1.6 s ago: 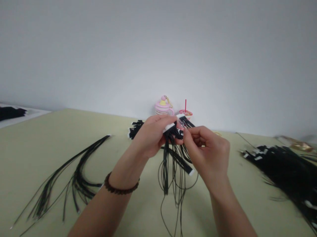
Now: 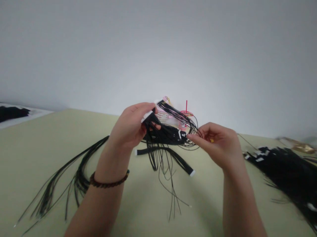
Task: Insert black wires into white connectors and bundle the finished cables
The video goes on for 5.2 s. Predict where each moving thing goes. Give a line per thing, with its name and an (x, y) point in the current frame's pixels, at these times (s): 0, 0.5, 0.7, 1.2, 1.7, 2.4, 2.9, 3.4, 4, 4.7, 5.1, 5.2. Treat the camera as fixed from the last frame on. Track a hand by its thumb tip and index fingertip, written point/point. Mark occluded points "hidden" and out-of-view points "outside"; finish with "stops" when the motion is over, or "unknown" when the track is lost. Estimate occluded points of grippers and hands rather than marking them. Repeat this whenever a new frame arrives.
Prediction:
black wire harness with white connectors: (166, 128) (166, 128) (171, 129) (170, 129) (174, 131) (170, 129) (172, 131) (173, 138) (173, 138) (175, 143) (174, 140) (173, 134)
left hand: (157, 105)/(158, 111) (159, 108)/(159, 113) (164, 110)/(165, 116) (168, 109)/(169, 115) (176, 115)/(176, 122) (163, 108)/(165, 115) (168, 111)/(169, 118) (175, 117)/(175, 123) (177, 118)/(177, 125) (184, 124)/(183, 132) (178, 119)/(178, 126) (173, 115)/(172, 122)
right hand: (188, 135)/(198, 141) (196, 128)/(194, 127) (203, 125)/(205, 122) (187, 135)/(187, 135) (176, 137)/(173, 138) (312, 123)/(314, 122) (216, 130)/(212, 140) (187, 136)/(184, 146) (186, 135)/(183, 146) (184, 132)/(186, 144) (184, 132)/(189, 134) (185, 132)/(193, 124)

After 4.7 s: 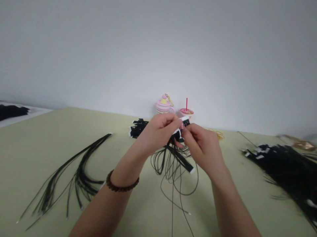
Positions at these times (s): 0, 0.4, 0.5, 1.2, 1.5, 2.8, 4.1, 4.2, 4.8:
black wire harness with white connectors: (175, 141) (174, 138) (173, 132) (170, 127) (170, 126) (176, 122) (175, 125) (175, 127) (176, 137)
left hand: (184, 121)/(183, 130) (178, 117)/(178, 123) (173, 113)/(172, 120) (163, 105)/(165, 110) (166, 105)/(167, 113) (169, 102)/(170, 112) (166, 103)/(167, 110) (168, 105)/(169, 112) (180, 113)/(182, 121)
right hand: (184, 130)/(186, 142) (184, 130)/(189, 132) (185, 130)/(193, 122) (196, 122)/(201, 119) (183, 132)/(184, 132) (177, 134)/(175, 136) unknown

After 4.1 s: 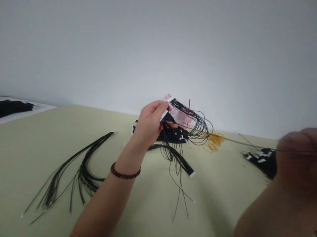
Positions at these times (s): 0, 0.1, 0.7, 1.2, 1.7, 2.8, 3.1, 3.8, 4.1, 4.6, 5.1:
black wire harness with white connectors: (178, 125) (178, 127) (179, 137) (180, 137) (179, 140) (173, 125) (176, 124) (176, 124) (175, 122) (176, 123) (178, 129)
left hand: (170, 103)/(171, 110) (171, 105)/(172, 112) (184, 114)/(185, 121) (183, 114)/(185, 122) (186, 118)/(186, 126) (168, 104)/(169, 111) (174, 107)/(174, 114) (172, 105)/(173, 113) (170, 103)/(171, 110) (168, 102)/(169, 110) (172, 109)/(172, 115)

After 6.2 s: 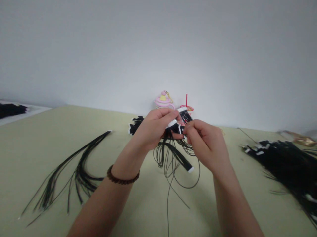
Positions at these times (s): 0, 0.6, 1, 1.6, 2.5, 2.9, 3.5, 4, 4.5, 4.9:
black wire harness with white connectors: (175, 134) (176, 135) (175, 136) (166, 120) (168, 117) (170, 119) stops
left hand: (182, 113)/(181, 121) (184, 114)/(181, 122) (185, 115)/(182, 123) (154, 95)/(155, 102) (159, 97)/(161, 105) (167, 100)/(167, 108) (167, 98)/(169, 107) (168, 99)/(169, 108) (169, 99)/(169, 108) (166, 96)/(166, 106)
right hand: (188, 127)/(184, 137) (187, 126)/(186, 137) (186, 127)/(184, 135) (188, 126)/(199, 106) (190, 124)/(196, 118) (173, 134)/(173, 136) (171, 137)/(171, 131) (171, 134)/(169, 135) (169, 140)/(166, 142) (189, 156)/(185, 149)

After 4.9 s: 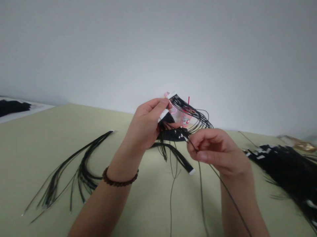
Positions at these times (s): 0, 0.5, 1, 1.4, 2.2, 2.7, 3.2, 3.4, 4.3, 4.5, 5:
black wire harness with white connectors: (178, 120) (179, 122) (179, 124) (177, 126) (177, 131) (177, 128) stops
left hand: (172, 98)/(172, 108) (171, 99)/(173, 109) (173, 103)/(174, 112) (174, 105)/(174, 112) (181, 112)/(183, 120) (179, 109)/(181, 117) stops
right hand: (195, 158)/(190, 151) (299, 151)/(279, 141) unknown

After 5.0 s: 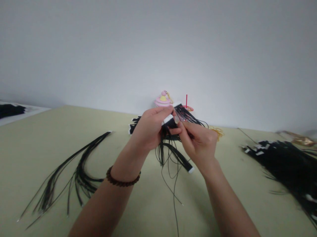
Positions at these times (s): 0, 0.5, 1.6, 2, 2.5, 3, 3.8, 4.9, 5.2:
black wire harness with white connectors: (173, 126) (175, 130) (174, 122) (174, 122) (172, 125) (178, 134) (177, 128) (174, 120) (172, 118)
left hand: (174, 107)/(176, 114) (178, 110)/(180, 118) (163, 102)/(166, 109) (163, 102)/(167, 109) (167, 104)/(172, 107) (184, 114)/(186, 120) (175, 108)/(179, 112) (167, 99)/(170, 105) (164, 98)/(168, 104)
right hand: (180, 126)/(179, 135) (182, 125)/(179, 130) (196, 117)/(195, 121) (198, 115)/(199, 120) (190, 125)/(192, 107) (180, 126)/(183, 127) (190, 121)/(188, 123) (177, 133)/(173, 134) (180, 128)/(178, 124)

